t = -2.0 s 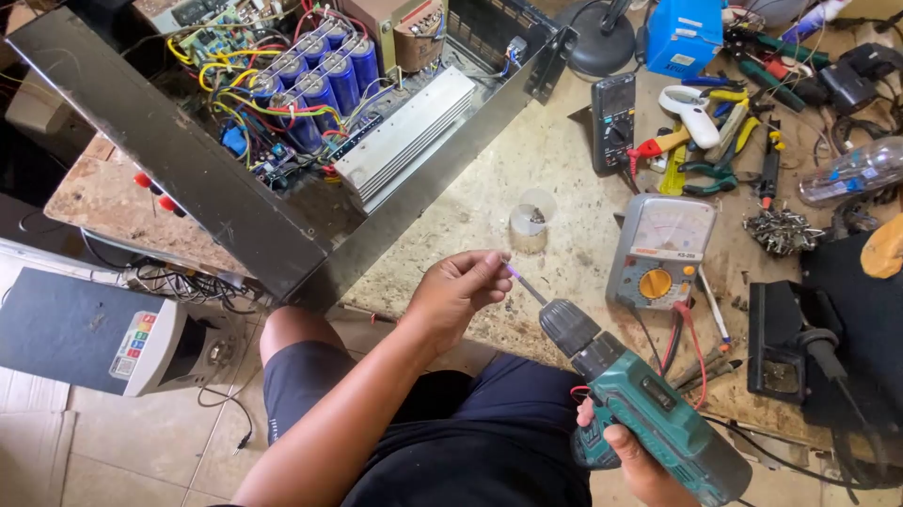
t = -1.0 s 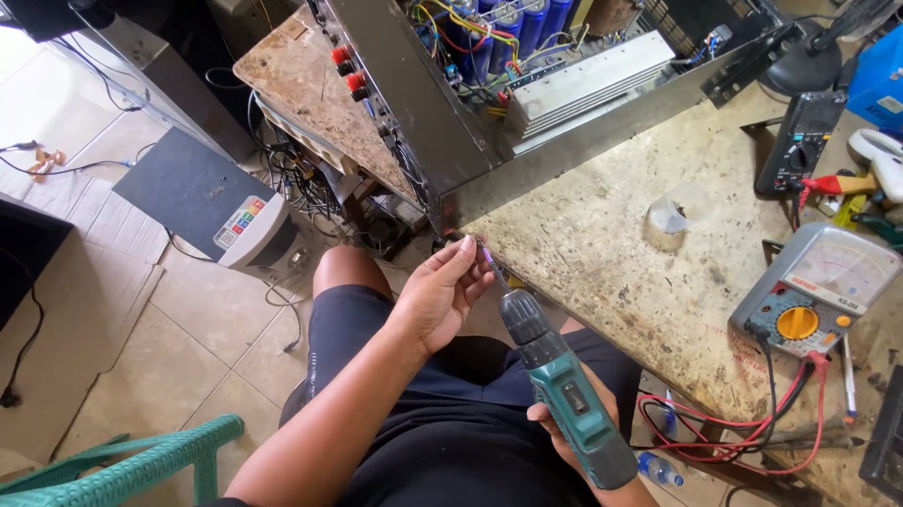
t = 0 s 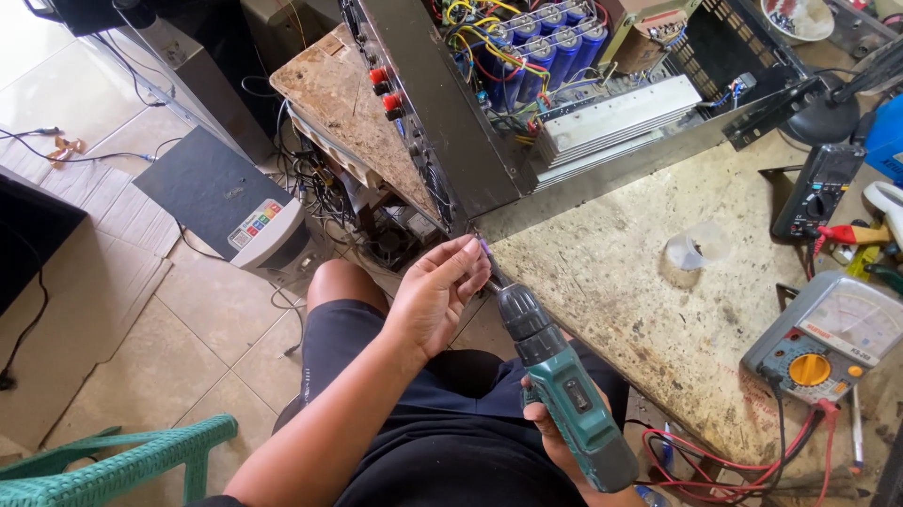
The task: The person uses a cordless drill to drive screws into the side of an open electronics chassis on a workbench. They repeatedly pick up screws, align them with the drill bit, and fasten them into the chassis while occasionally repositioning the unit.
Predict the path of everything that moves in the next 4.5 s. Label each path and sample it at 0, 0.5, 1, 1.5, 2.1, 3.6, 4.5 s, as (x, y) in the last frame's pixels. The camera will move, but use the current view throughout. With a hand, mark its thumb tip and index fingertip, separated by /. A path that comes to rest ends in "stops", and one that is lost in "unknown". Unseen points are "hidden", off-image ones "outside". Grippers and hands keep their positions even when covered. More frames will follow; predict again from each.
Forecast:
teal cordless drill: (567, 390) (569, 396) (564, 393) (549, 395) (574, 393) (786, 478) (831, 438)
small clear plastic cup of screws: (694, 248) (694, 248) (694, 248) (694, 248) (694, 248) (705, 271) (709, 268)
left hand: (471, 247)/(475, 242) (441, 238)/(441, 239) (527, 350)/(545, 328) (552, 330)/(498, 327) (486, 284)/(455, 245) (698, 296)/(727, 227) (726, 293)/(722, 224)
right hand: (526, 404)/(547, 357) (530, 410)/(560, 352) (521, 402)/(556, 341) (543, 390)/(559, 349) (536, 401)/(557, 366) (731, 484)/(743, 466) (793, 434)/(865, 397)

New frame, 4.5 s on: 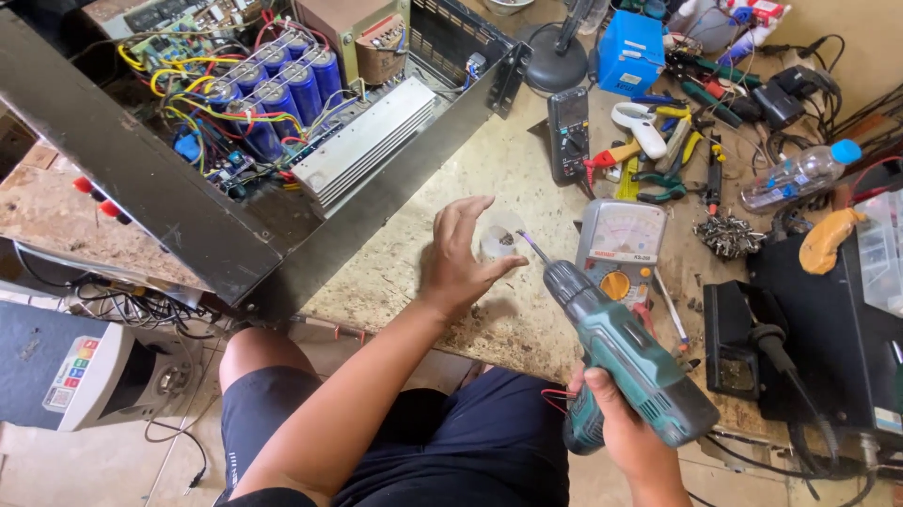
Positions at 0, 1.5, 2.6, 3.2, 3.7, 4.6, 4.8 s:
teal cordless drill: (622, 352) (480, 414) (432, 406) (431, 403) (426, 407) (421, 403) (420, 400)
small dark screw: (516, 230) (321, 341) (305, 319) (305, 318) (307, 318) (289, 318) (303, 311)
left hand: (521, 257)/(493, 200) (313, 341)/(328, 335) (296, 330)/(306, 319) (296, 329)/(307, 317) (300, 330)/(306, 317) (250, 311)/(265, 316) (255, 319)/(266, 312)
right hand: (593, 366)/(636, 303) (489, 407)/(459, 398) (409, 440)/(412, 403) (403, 439)/(401, 412) (398, 437)/(397, 412) (399, 433)/(401, 397) (429, 399)/(405, 385)

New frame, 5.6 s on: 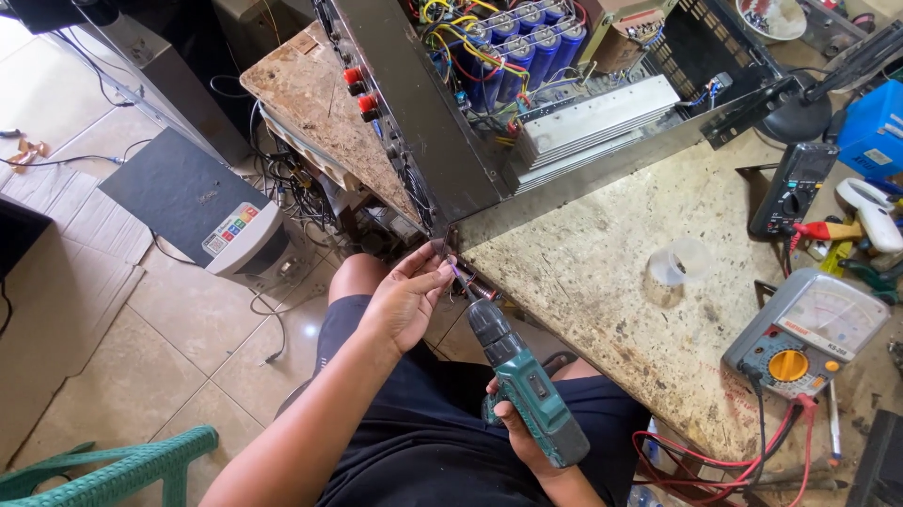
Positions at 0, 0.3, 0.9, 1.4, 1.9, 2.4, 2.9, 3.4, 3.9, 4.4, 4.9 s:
teal cordless drill: (526, 386) (527, 387) (528, 389) (527, 391) (533, 399) (534, 403) (532, 400) (528, 392) stops
left hand: (447, 275)/(439, 245) (449, 274)/(440, 245) (448, 272)/(436, 247) (442, 268)/(434, 249) (438, 268)/(443, 260) (444, 274)/(443, 272) (430, 274)/(447, 267) (432, 268)/(431, 271) stops

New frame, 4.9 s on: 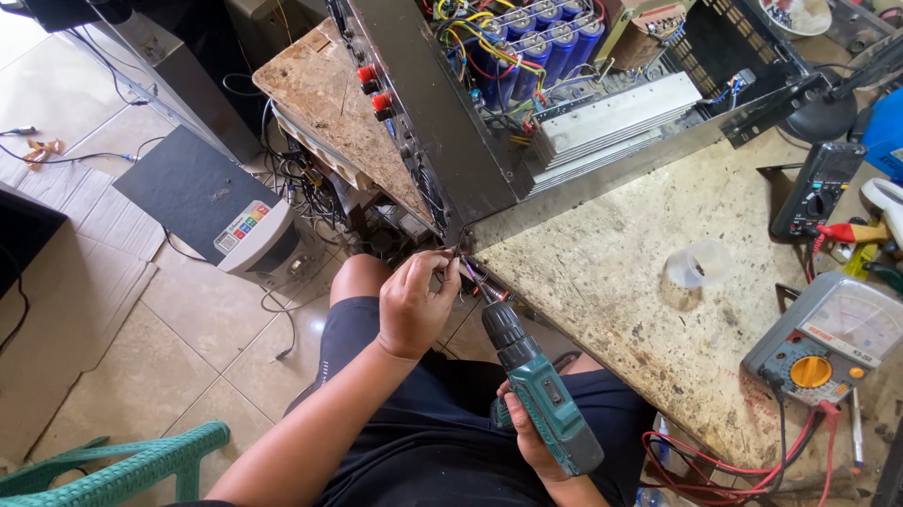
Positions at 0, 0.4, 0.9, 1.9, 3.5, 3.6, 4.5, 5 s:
teal cordless drill: (542, 390) (526, 398) (550, 384) (549, 389) (571, 416) (572, 419) (611, 433) (605, 402)
small dark screw: (461, 259) (463, 259) (462, 259) (461, 259) (489, 286) (491, 291) (529, 285) (537, 243)
left hand: (454, 262)/(444, 263) (453, 262)/(446, 261) (453, 261)/(445, 261) (453, 263)/(446, 263) (483, 288)/(492, 283) (485, 291)/(496, 293) (531, 271)/(540, 289) (532, 240)/(553, 241)
right hand: (510, 396)/(502, 385) (502, 409)/(504, 410) (518, 389)/(504, 382) (513, 390)/(498, 390) (538, 434)/(525, 418) (547, 415)/(543, 411) (583, 445)/(556, 423) (569, 416)/(552, 393)

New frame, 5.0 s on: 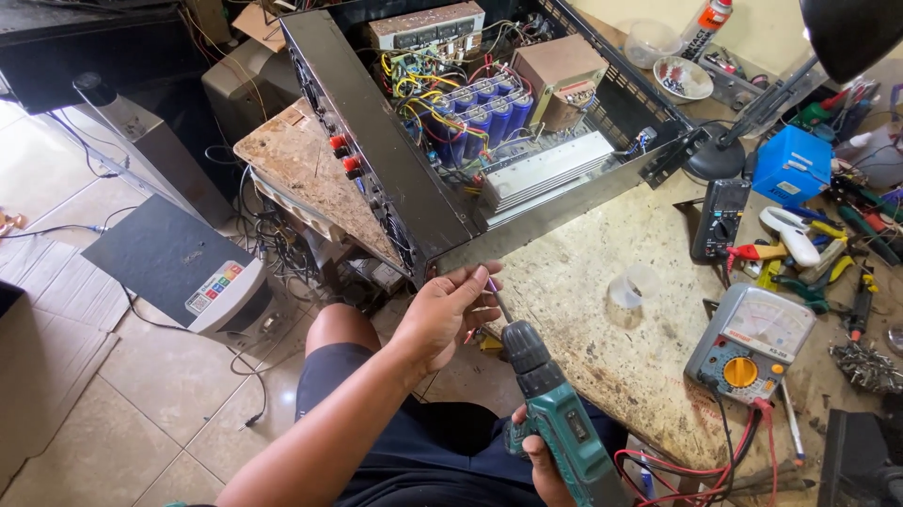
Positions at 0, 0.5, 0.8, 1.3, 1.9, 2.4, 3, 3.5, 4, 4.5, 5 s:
teal cordless drill: (564, 418) (564, 395) (565, 393) (570, 395) (571, 394) (567, 393) (566, 388) (571, 409) (653, 485) (784, 503) (711, 443)
small clear plastic cup of screws: (632, 287) (632, 287) (632, 287) (632, 287) (632, 287) (632, 287) (632, 287) (632, 287) (632, 287) (630, 304) (623, 315)
small dark screw: (488, 276) (473, 254) (473, 252) (476, 253) (474, 255) (472, 253) (469, 250) hidden hidden hidden hidden
left hand: (481, 271)/(500, 271) (475, 263)/(488, 247) (474, 263)/(487, 247) (475, 263)/(488, 247) (474, 264)/(488, 250) (476, 267)/(486, 250) (439, 262)/(442, 240) (460, 248)/(453, 242) (560, 298)/(553, 275) (636, 324)/(638, 248) (629, 334)/(643, 270)
right hand: (532, 434)/(518, 418) (530, 414)/(516, 393) (532, 412)/(520, 393) (537, 414)/(527, 390) (537, 415)/(530, 390) (535, 413)/(526, 388) (532, 408)/(526, 384) (539, 427)/(530, 396) (641, 491)/(613, 465) outside/(710, 488) (690, 484)/(696, 459)

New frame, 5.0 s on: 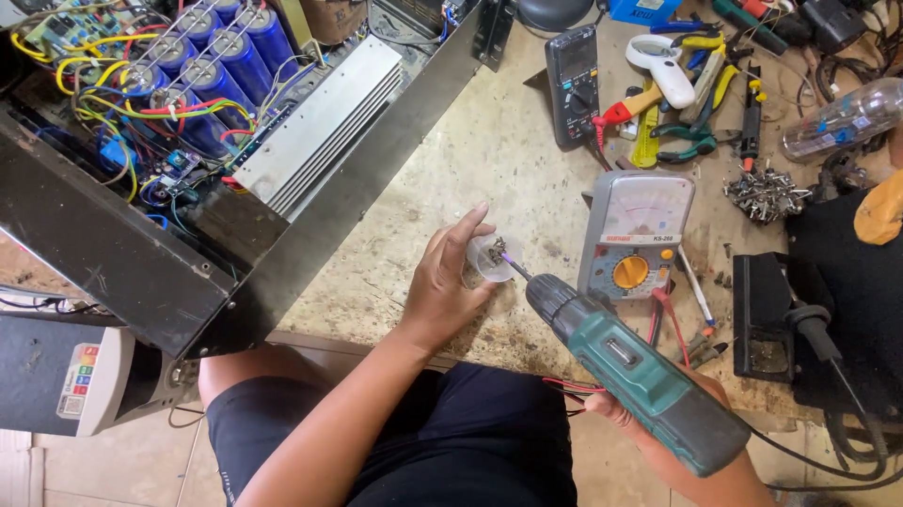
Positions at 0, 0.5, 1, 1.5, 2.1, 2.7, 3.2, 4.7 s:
teal cordless drill: (617, 352) (603, 353) (611, 352) (621, 388) (563, 391) (523, 386) (499, 399) (449, 391)
small dark screw: hidden (503, 246) (508, 236) (443, 281) (369, 330) (320, 353) (304, 354) (305, 315)
left hand: (503, 278)/(483, 211) (506, 280)/(490, 219) (510, 278)/(478, 207) (417, 295)/(425, 289) (356, 339)/(372, 320) (319, 361)/(320, 347) (295, 355)/(307, 352) (277, 348)/(292, 325)
right hand: (604, 404)/(606, 373) (579, 405)/(588, 371) (598, 408)/(613, 364) (596, 386)/(574, 416) (542, 432)/(534, 402) (505, 422)/(501, 402) (538, 397)/(472, 392) (447, 381)/(430, 368)

